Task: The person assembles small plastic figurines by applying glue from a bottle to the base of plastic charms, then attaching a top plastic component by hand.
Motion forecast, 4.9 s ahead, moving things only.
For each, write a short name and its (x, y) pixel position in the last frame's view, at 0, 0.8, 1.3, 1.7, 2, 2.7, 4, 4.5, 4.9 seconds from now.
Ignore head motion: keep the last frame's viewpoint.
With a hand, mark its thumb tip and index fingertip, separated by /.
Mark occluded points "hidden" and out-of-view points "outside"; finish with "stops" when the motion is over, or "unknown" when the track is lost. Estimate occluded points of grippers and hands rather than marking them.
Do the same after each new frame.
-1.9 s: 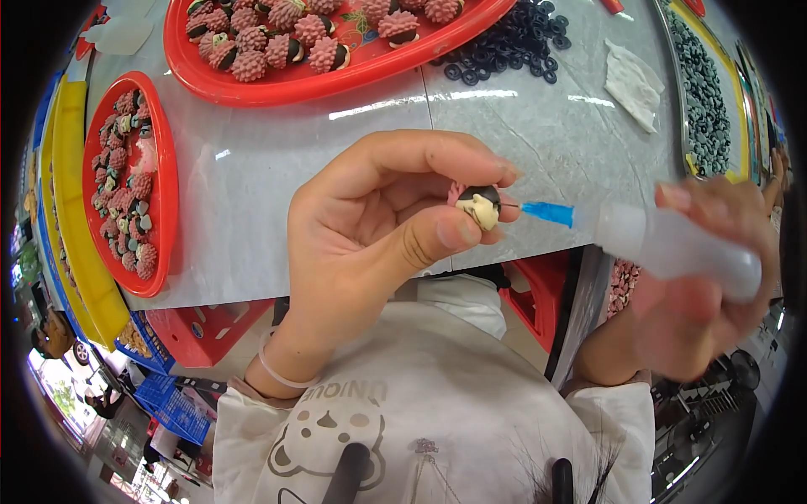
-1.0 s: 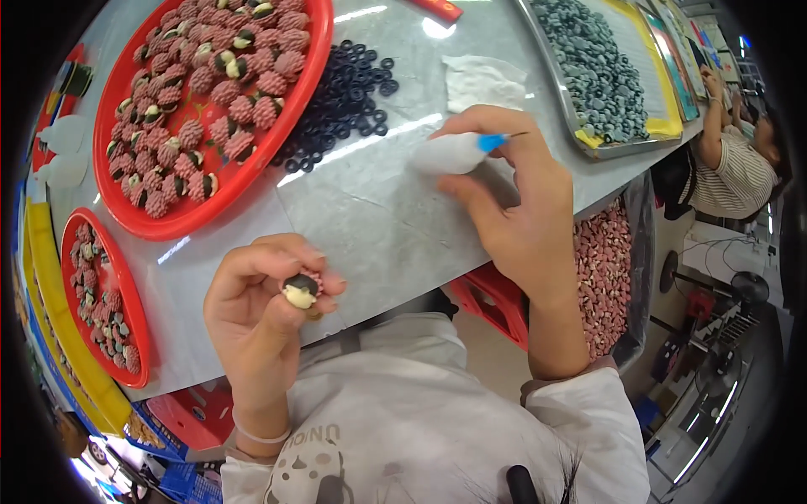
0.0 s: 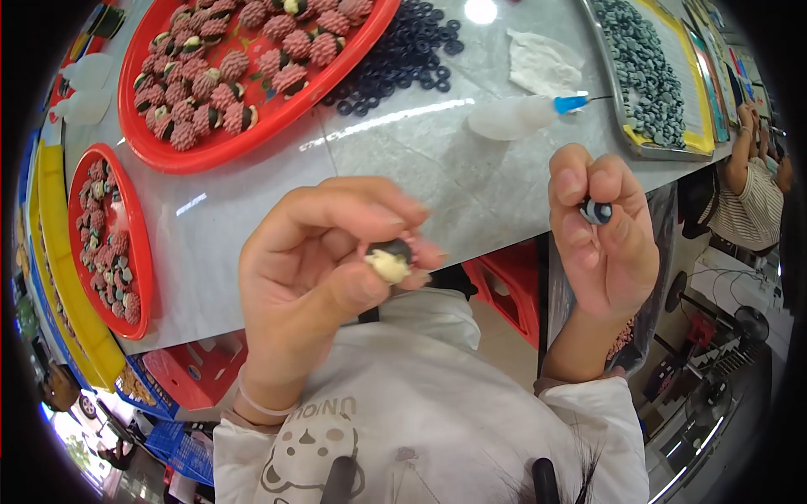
glue bottle with blue needle tip: (517, 117) (517, 117) (517, 117) (517, 117) (476, 162) (556, 198) (492, 121) stops
pink-capped figurine head: (390, 260) (388, 282) hidden hidden hidden hidden hidden hidden hidden
pink-capped figurine head: hidden hidden hidden hidden (246, 173) (355, 241) (361, 243) stops
blue-grey figurine body: (596, 212) (424, 277) hidden hidden hidden hidden hidden hidden hidden
blue-grey figurine body: hidden hidden hidden hidden hidden hidden hidden (631, 108) (680, 125)
left hand: (378, 283)/(376, 216) (407, 356)/(377, 258) (88, 171)/(93, 137) (214, 46)/(210, 33) (227, 171)/(258, 133) (349, 261)/(360, 196) (349, 255)/(350, 210) (353, 258)/(353, 210) (351, 259)/(359, 210)
right hand: (634, 224)/(602, 180) (434, 295)/(458, 284) (591, 245)/(574, 187) (612, 185)/(613, 157) (490, 179)/(495, 126) (603, 260)/(582, 139) (650, 124)/(652, 103) (644, 124)/(639, 104) (686, 132)/(678, 107)

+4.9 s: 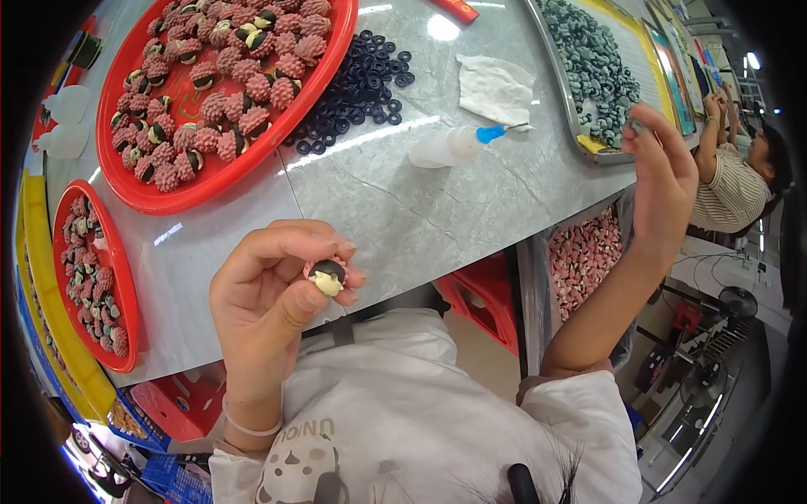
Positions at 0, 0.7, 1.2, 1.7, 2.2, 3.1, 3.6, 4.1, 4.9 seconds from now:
glue bottle with blue needle tip: (446, 147) (446, 147) (446, 147) (446, 147) (446, 147) (496, 242) (467, 314) (569, 226) (461, 160)
pink-capped figurine head: (327, 276) (373, 311) (347, 301) hidden hidden hidden hidden hidden hidden
blue-grey figurine body: (636, 127) (447, 307) (381, 296) hidden hidden hidden hidden hidden hidden
left hand: (315, 290)/(321, 244) (357, 333)/(356, 258) (363, 359)/(340, 270) (103, 308)/(97, 278) (173, 130)/(180, 110) (317, 300)/(319, 238) (322, 300)/(324, 237) (312, 292)/(321, 235) (316, 292)/(313, 243)
right hand: (643, 133)/(633, 110) (463, 329)/(479, 268) (397, 305)/(401, 304) (428, 283)/(423, 260) (500, 230)/(497, 215) (561, 284)/(536, 169) (520, 347)/(531, 206) (599, 260)/(607, 178) (592, 103)/(588, 84)

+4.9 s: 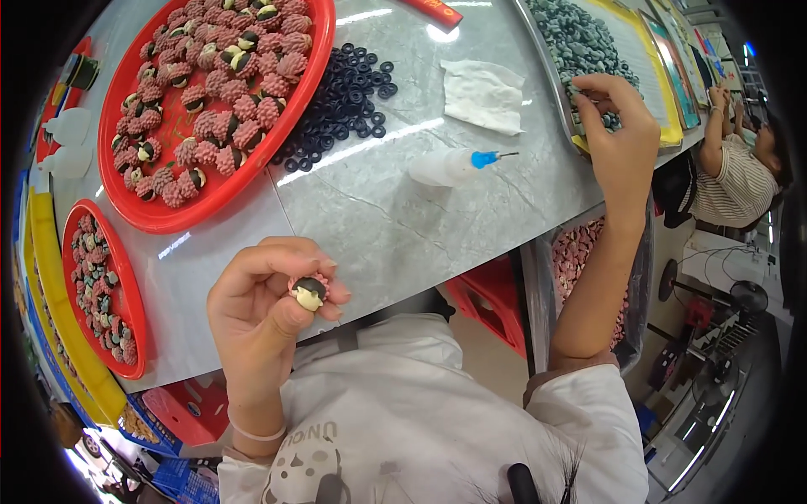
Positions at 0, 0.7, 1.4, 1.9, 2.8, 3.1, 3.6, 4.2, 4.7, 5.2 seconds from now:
glue bottle with blue needle tip: (444, 168) (444, 168) (444, 168) (444, 168) (444, 168) (444, 168) (444, 168) (487, 213) (521, 227) (472, 212)
pink-capped figurine head: (309, 292) (323, 308) (351, 335) (267, 331) hidden hidden hidden hidden hidden hidden
pink-capped figurine head: hidden hidden hidden hidden hidden hidden hidden (134, 197) (292, 279) (279, 286)
blue-grey figurine body: (574, 91) (586, 199) (388, 331) (308, 331) hidden hidden hidden hidden hidden hidden
left hand: (303, 307)/(303, 258) (319, 322)/(321, 267) (351, 373)/(334, 299) (276, 360)/(270, 281) (117, 297)/(92, 256) (98, 201)/(107, 174) (161, 161)/(166, 151) (110, 194)/(139, 160) (263, 278)/(297, 250) (246, 284)/(290, 248)
right hand: (589, 101)/(583, 82) (602, 214)/(592, 168) (389, 354)/(406, 339) (349, 376)/(335, 337) (446, 266)/(440, 246) (484, 243)/(480, 229) (502, 180)/(502, 141) (494, 234)/(489, 158) (535, 275)/(531, 165) (537, 215)/(485, 147)

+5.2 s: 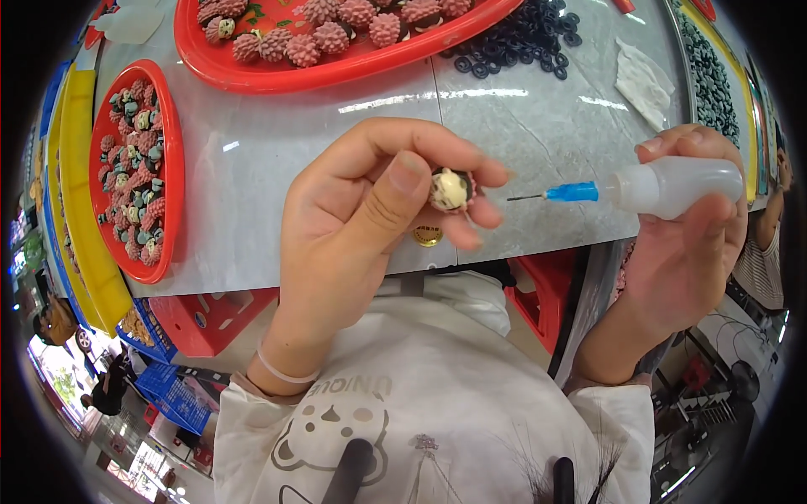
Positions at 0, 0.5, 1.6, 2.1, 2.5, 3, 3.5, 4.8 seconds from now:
glue bottle with blue needle tip: (675, 186) (663, 220) (606, 134) stops
pink-capped figurine head: (450, 189) (459, 190) (452, 191) (462, 199) (449, 200) (480, 240) (484, 263) (506, 279)
blue-grey figurine body: hidden hidden hidden (697, 126) (712, 119) (686, 220) (554, 258) (552, 233)
left hand: (423, 169)/(461, 150) (460, 194)/(467, 145) (443, 195)/(436, 157) (465, 204)/(450, 164) (450, 207)/(444, 163) (483, 250)/(477, 199) (489, 285)/(474, 200) (505, 307)/(515, 251)
right hand: (727, 212)/(673, 135) (695, 284)/(693, 165) (712, 154)/(715, 136) (703, 137)/(703, 120) (716, 137)/(720, 120) (695, 242)/(696, 187) (553, 297)/(581, 247) (550, 252)/(579, 229)

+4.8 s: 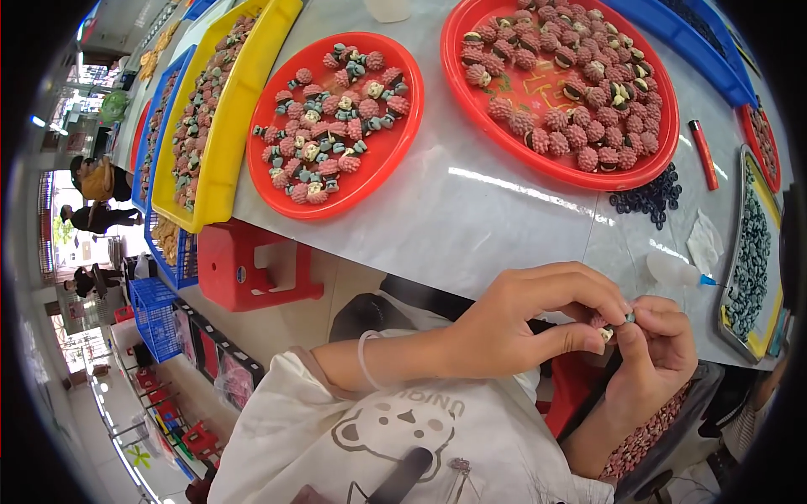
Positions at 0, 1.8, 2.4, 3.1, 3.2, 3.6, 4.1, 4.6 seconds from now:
glue bottle with blue needle tip: (672, 271) (672, 271) (672, 271) (672, 271) (672, 271) (672, 271) (654, 318) (703, 320)
pink-capped figurine head: (604, 330) (588, 303) hidden hidden hidden hidden hidden hidden
blue-grey figurine body: (628, 318) (599, 310) hidden hidden hidden hidden hidden hidden
left hand: (598, 347)/(615, 315) (598, 322)/(586, 280) (315, 129)/(309, 99) (355, 118)/(342, 88) (386, 94)/(379, 68) (538, 84)/(539, 73) (604, 290)/(613, 257) (607, 281)/(605, 254)
right hand: (623, 328)/(642, 319) (597, 321)/(615, 321) (623, 317)/(631, 303) (641, 324)/(645, 313) (642, 322)/(649, 311) (666, 335)/(673, 325) (657, 329)/(665, 290) (720, 351)/(717, 297)

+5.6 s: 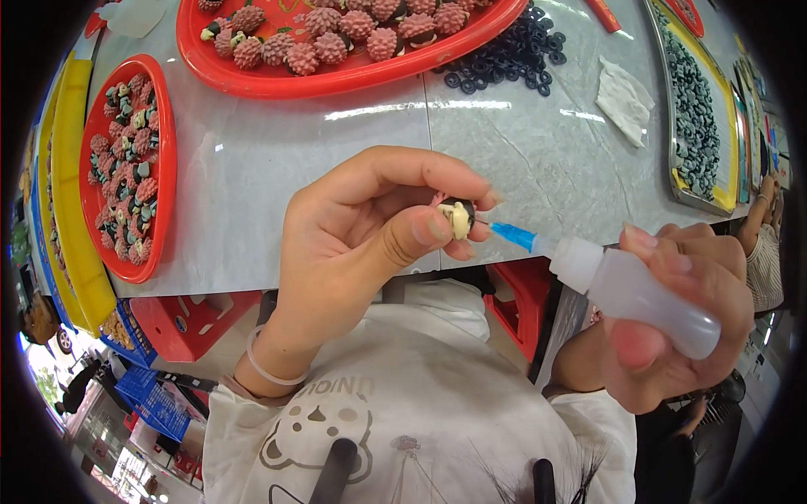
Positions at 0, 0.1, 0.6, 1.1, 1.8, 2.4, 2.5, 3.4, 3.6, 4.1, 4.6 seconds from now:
glue bottle with blue needle tip: (637, 294) (635, 290) (618, 147) (607, 150) stops
pink-capped figurine head: (454, 217) (453, 215) (438, 215) (452, 218) (458, 218) (500, 260) (500, 267) (476, 286) (484, 287) (548, 279) (541, 289)
blue-grey figurine body: hidden hidden hidden hidden (705, 165) (693, 215) (697, 215) (678, 217) (676, 224) (625, 305) (567, 294)
left hand: (452, 220)/(461, 183) (449, 216)/(459, 180) (434, 212)/(433, 187) (453, 217)/(441, 188) (456, 218)/(448, 185) (501, 264)/(485, 222) (492, 278)/(490, 231) (480, 295)/(462, 242) (491, 298)/(474, 241) (559, 287)/(538, 222) (540, 332)/(522, 241)
right hand: (640, 338)/(674, 219) (645, 336)/(678, 222) (588, 165)/(630, 137) (694, 154)/(700, 140) (716, 167)/(714, 157) (701, 235)/(705, 200) (700, 234)/(704, 202) (685, 232)/(681, 198) (686, 238)/(682, 205) (628, 339)/(655, 276) (564, 296)/(596, 295)

